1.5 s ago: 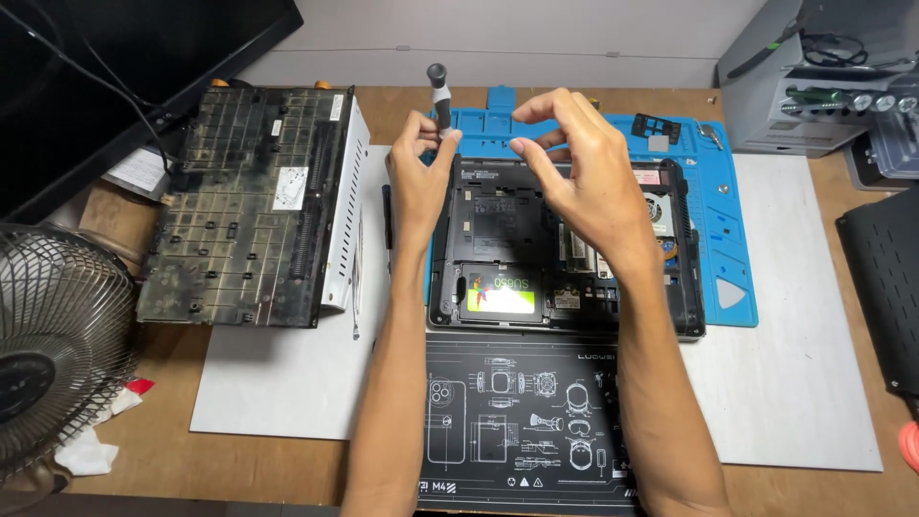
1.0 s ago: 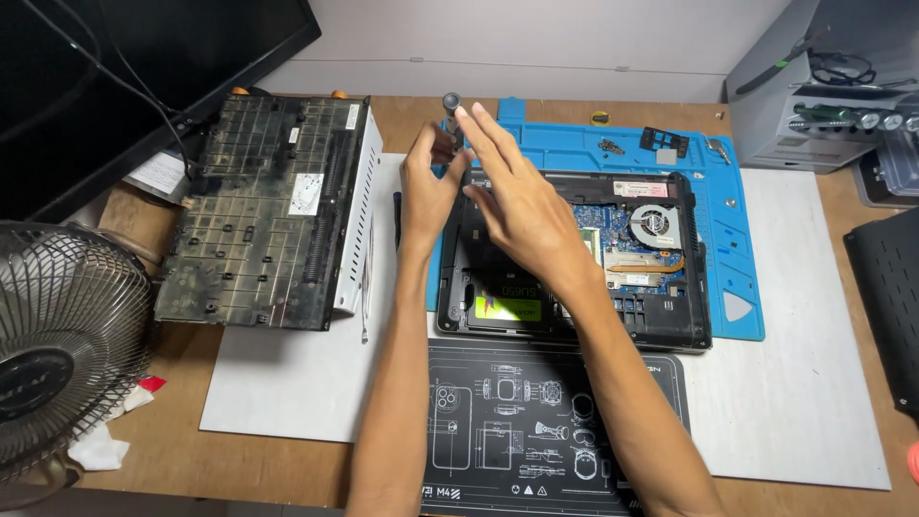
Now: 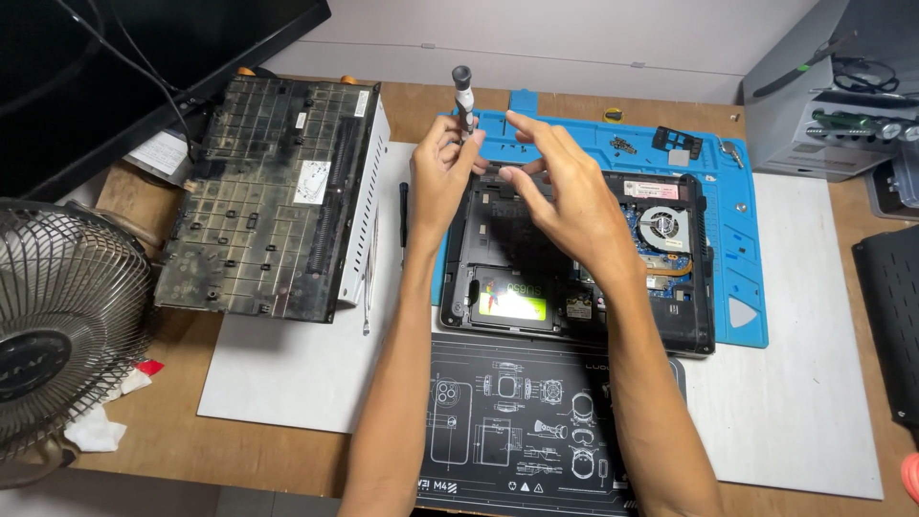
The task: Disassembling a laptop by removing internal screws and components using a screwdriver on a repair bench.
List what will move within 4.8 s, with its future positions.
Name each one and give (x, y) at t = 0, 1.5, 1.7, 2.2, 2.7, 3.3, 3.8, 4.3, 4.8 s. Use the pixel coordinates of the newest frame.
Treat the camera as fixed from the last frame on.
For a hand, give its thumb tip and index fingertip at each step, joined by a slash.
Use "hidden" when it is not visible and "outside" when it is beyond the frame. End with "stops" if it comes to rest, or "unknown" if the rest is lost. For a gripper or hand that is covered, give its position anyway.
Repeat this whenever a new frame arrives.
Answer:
left hand: (479, 132)/(479, 131) (487, 130)/(470, 133) (471, 126)/(482, 110) (473, 128)/(483, 108) (474, 127)/(484, 119) (481, 126)/(474, 117) (475, 126)/(477, 122) (487, 135)/(463, 131) (488, 135)/(467, 133)
right hand: (505, 175)/(506, 114) (547, 148)/(543, 110) (547, 150)/(543, 113) (545, 154)/(541, 116) (547, 153)/(541, 117) (551, 158)/(543, 121) (545, 156)/(541, 121) (542, 158)/(536, 124) (540, 163)/(533, 130)

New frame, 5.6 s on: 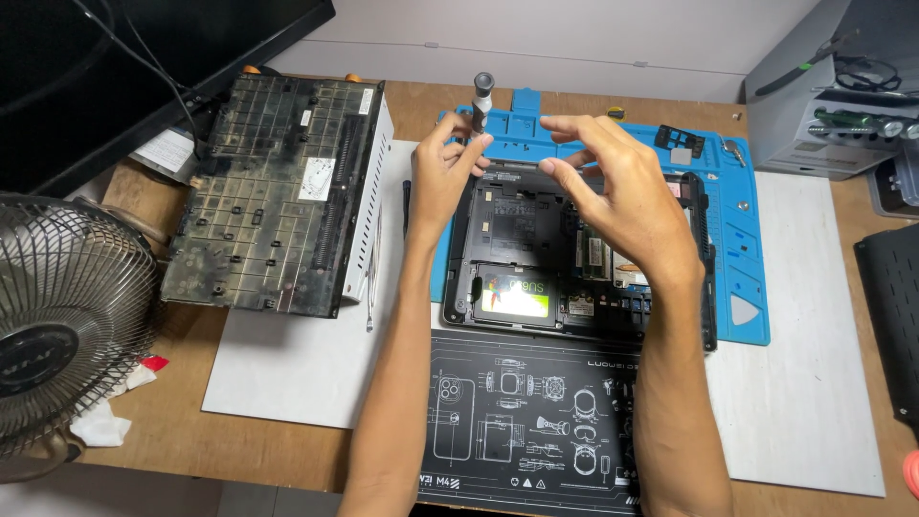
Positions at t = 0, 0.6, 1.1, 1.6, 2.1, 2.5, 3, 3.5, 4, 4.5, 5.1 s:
black and silver precision screwdriver: (480, 116) (512, 114) (588, 162) (626, 206) (675, 262) (707, 275) (724, 301) (719, 310) (720, 313) (712, 319) (710, 320)
left hand: (488, 135)/(483, 133) (517, 149)/(523, 139) (577, 208)/(567, 208) (617, 241)/(607, 230) (655, 297)/(641, 282) (682, 299)/(665, 287) (701, 335)/(693, 318) (698, 341)/(675, 321) (692, 340)/(672, 318) (674, 334)/(674, 332) (706, 350)/(698, 316)
right hand: (546, 163)/(540, 129) (560, 152)/(557, 108) (589, 153)/(589, 116) (618, 216)/(643, 193) (692, 271)/(706, 245) (731, 289)/(737, 268) (758, 303)/(758, 284) (752, 322)/(750, 303) (749, 327)/(746, 307) (739, 332)/(731, 309) (729, 334)/(732, 317)

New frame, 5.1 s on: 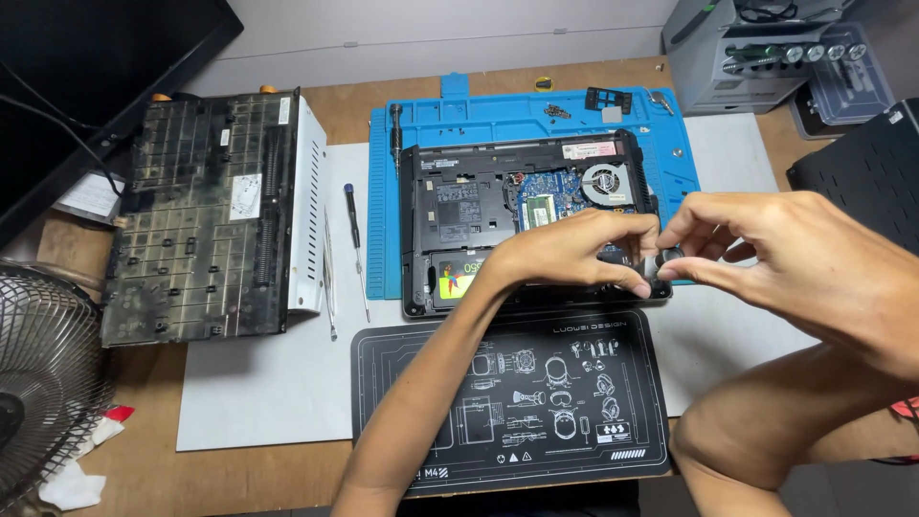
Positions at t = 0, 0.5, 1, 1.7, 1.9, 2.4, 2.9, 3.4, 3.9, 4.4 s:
black and silver precision screwdriver: (650, 266) (652, 263) (642, 264) (638, 269) (647, 263) (644, 269) (652, 270) (635, 264) (644, 265) (625, 213)
left hand: (650, 296)/(640, 264) (654, 293)/(636, 257) (643, 289)/(645, 261) (591, 268)/(631, 253) (619, 261)/(646, 248) (657, 285)/(671, 265) (659, 301)/(657, 264) (644, 282)/(659, 265) (641, 287)/(659, 272) (642, 232)/(652, 218)
right hand: (669, 276)/(671, 259) (671, 274)/(665, 258) (663, 266)/(666, 256) (625, 270)/(679, 256) (627, 272)/(691, 246) (640, 280)/(653, 261) (613, 274)/(647, 281) (633, 280)/(624, 275) (615, 272)/(627, 275) (657, 287)/(657, 260)

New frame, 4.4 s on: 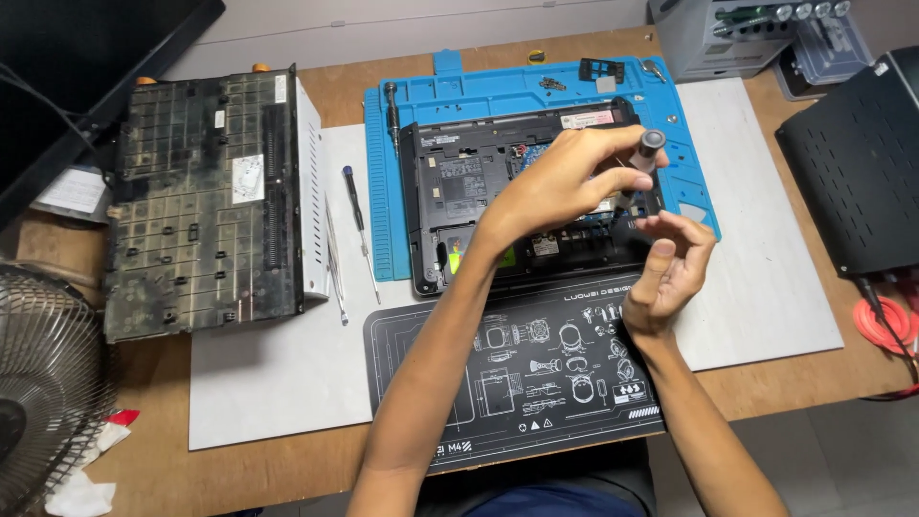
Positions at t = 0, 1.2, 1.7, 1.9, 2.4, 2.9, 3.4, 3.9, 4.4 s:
left hand: (657, 183)/(666, 168) (651, 191)/(659, 183) (647, 184)/(653, 163) (645, 195)/(656, 179) (647, 180)/(653, 155) (648, 190)/(664, 159) (646, 188)/(654, 164) (648, 189)/(663, 161) (638, 180)/(651, 152)
right hand: (671, 239)/(666, 214) (664, 231)/(657, 217) (651, 228)/(657, 220) (649, 226)/(655, 220) (651, 227)/(655, 220) (649, 228)/(652, 222) (649, 227)/(652, 222) (640, 215)/(652, 205) (609, 201)/(634, 200)

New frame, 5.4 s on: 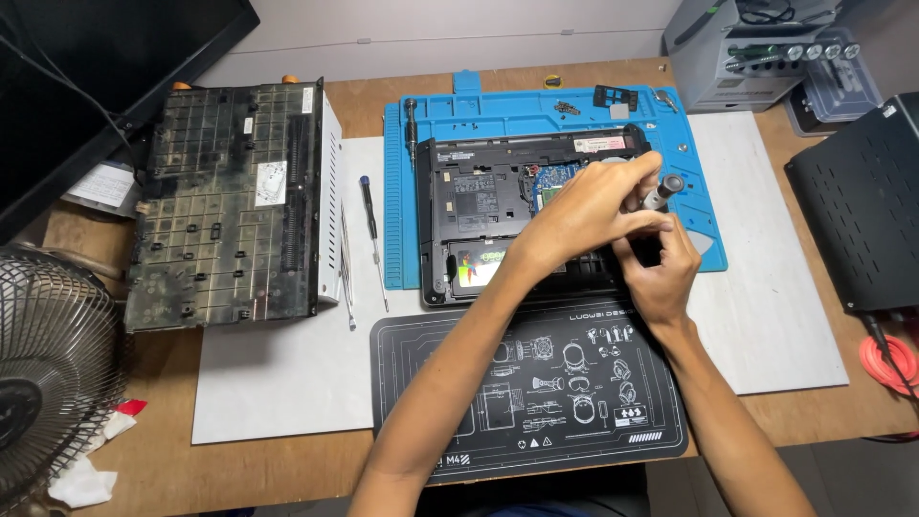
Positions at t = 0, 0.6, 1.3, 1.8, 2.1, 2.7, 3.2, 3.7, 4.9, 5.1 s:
left hand: (667, 224)/(647, 195) (662, 223)/(668, 203) (659, 224)/(668, 202) (658, 221)/(671, 204) (664, 232)/(662, 199) (667, 231)/(660, 194) (660, 229)/(659, 197) (656, 222)/(661, 202) (651, 234)/(644, 212) (652, 235)/(644, 213)
right hand: (617, 228)/(635, 237) (619, 230)/(639, 238) (621, 232)/(642, 238) (619, 230)/(637, 235) (618, 231)/(641, 234) (621, 232)/(642, 242) (615, 231)/(640, 236) (622, 232)/(635, 239) (618, 233)/(650, 224) (624, 231)/(651, 226)

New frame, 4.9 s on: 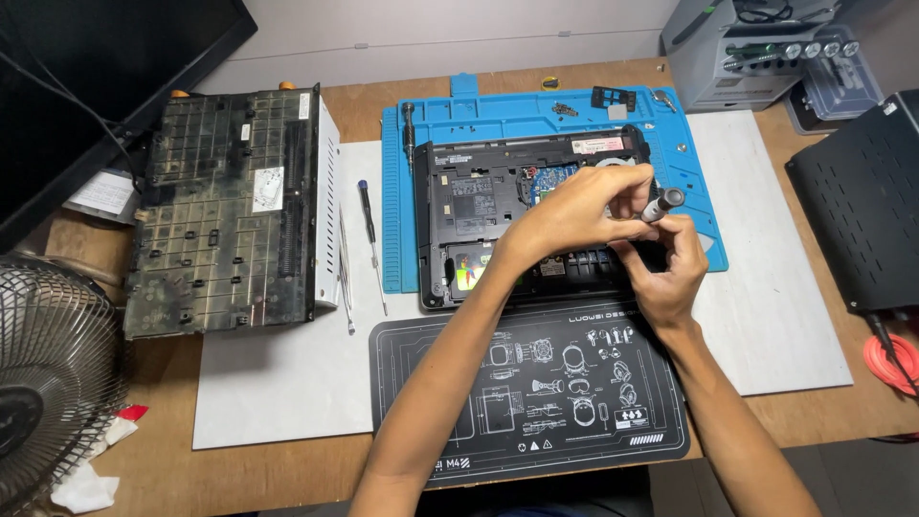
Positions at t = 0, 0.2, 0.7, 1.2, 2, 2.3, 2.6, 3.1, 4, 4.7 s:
black and silver precision screwdriver: (652, 213) (654, 214) (649, 207) (659, 212) (657, 217) (661, 219) (670, 224) (718, 227) (761, 253) (750, 249)
left hand: (648, 235)/(640, 213) (648, 236)/(640, 214) (645, 227)/(652, 202) (652, 231)/(651, 211) (646, 266)/(641, 206) (644, 268)/(643, 206) (644, 268)/(644, 210) (636, 257)/(634, 204) (644, 258)/(642, 225) (643, 249)/(638, 215)
right hand: (615, 234)/(647, 224) (621, 232)/(648, 227) (624, 231)/(645, 226) (633, 233)/(641, 236) (632, 231)/(637, 223) (633, 232)/(644, 216) (642, 232)/(654, 219) (691, 225)/(712, 215) (743, 260)/(819, 235) (739, 255)/(797, 233)

